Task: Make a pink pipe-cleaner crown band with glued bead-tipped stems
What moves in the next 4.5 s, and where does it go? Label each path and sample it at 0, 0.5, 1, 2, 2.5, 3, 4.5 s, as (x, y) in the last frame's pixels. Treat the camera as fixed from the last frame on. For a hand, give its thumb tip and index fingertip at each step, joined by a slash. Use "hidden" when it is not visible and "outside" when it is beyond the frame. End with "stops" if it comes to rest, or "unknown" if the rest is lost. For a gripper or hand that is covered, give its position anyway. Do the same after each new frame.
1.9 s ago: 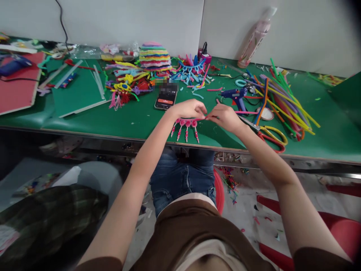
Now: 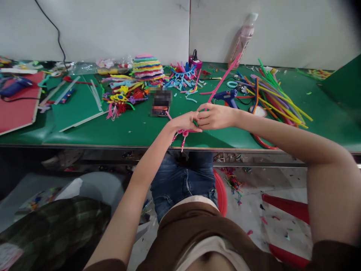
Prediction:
pink pipe-cleaner crown: (184, 132) (185, 126) (182, 128) (198, 118) stops
left hand: (203, 132)/(201, 128) (199, 117)/(199, 119) (193, 126)/(193, 127) (201, 94)/(203, 89) (199, 99)/(202, 100) (200, 98)/(200, 100) (202, 100)/(203, 103)
right hand: (200, 125)/(203, 132) (207, 113)/(204, 114) (204, 122)/(203, 125) (206, 94)/(209, 98) (197, 100)/(202, 101) (199, 97)/(202, 99) (202, 97)/(203, 100)

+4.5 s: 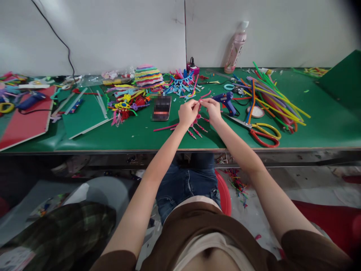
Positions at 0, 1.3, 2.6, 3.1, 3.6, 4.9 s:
pink pipe-cleaner crown: (195, 122) (193, 122) (194, 120) (195, 122) (191, 114) (190, 100)
left hand: (199, 103)/(201, 106) (197, 105)/(198, 109) (197, 106)/(199, 107) (199, 111)/(199, 111) (191, 100)/(190, 102) (179, 93)/(180, 90)
right hand: (199, 101)/(200, 103) (197, 98)/(200, 106) (200, 100)/(204, 106) (197, 101)/(203, 107) (189, 85)/(191, 90) (194, 101)/(195, 95)

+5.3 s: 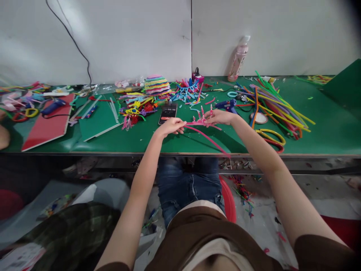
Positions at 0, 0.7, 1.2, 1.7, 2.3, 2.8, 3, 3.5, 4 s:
blue hot glue gun: (227, 105) (227, 105) (227, 105) (227, 105) (228, 105) (233, 102) (226, 115) (211, 135) (207, 137)
left hand: (187, 124)/(184, 127) (188, 134)/(192, 133) (187, 139)/(190, 138) (189, 145)/(191, 138) (194, 136)/(188, 136) (195, 132)/(194, 134) stops
right hand: (203, 124)/(203, 122) (210, 128)/(209, 123) (210, 135)/(208, 137) (208, 152)/(204, 155) (221, 113)/(225, 110) (224, 107)/(225, 108) (219, 123)/(222, 121) (211, 140)/(213, 137) (209, 141)/(210, 140)

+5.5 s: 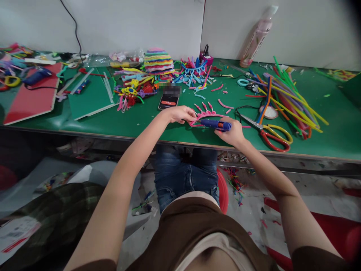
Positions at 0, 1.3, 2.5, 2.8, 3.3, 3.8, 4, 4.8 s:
blue hot glue gun: (217, 125) (221, 121) (225, 120) (226, 120) (229, 120) (231, 119) (231, 119) (234, 119)
right hand: (217, 130)/(220, 129) (219, 128)/(220, 120) (222, 126)/(226, 125) (223, 126)/(228, 125) (225, 126)/(230, 125) (227, 126)/(232, 125) (228, 126)/(234, 125) (230, 126)/(236, 125)

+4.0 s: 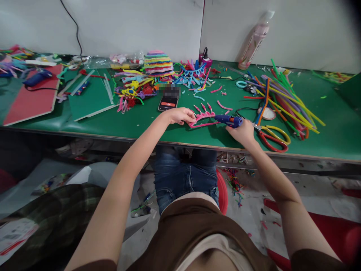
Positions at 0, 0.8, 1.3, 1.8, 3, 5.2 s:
blue hot glue gun: (230, 120) (232, 120) (234, 119) (237, 119) (244, 123) (241, 89)
left hand: (195, 125)/(195, 123) (195, 124)/(194, 123) (195, 125)/(195, 123) (196, 125)/(195, 123) (195, 125)/(195, 123) (189, 124)/(188, 125)
right hand: (227, 127)/(232, 126) (229, 126)/(235, 126) (231, 126)/(237, 127) (235, 126)/(240, 127) (242, 129)/(248, 130) (241, 90)/(251, 90)

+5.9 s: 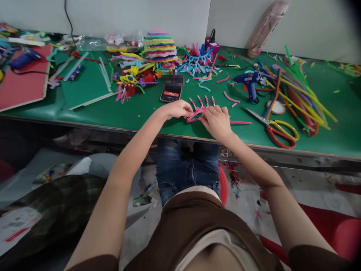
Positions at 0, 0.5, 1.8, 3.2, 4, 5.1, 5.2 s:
pink pipe-cleaner crown: (200, 112) (199, 112) (199, 112) (202, 111) (208, 111) stops
left hand: (193, 117)/(193, 118) (193, 117)/(193, 118) (190, 119)/(190, 120) (196, 116)/(195, 116) (200, 110)/(201, 109) (202, 113)/(201, 114) (201, 112)/(201, 114)
right hand: (200, 117)/(203, 118) (199, 113)/(201, 115) (197, 116)/(199, 114) (204, 114)/(205, 114) (222, 114)/(224, 110) (228, 123)/(228, 125) (228, 122)/(228, 124)

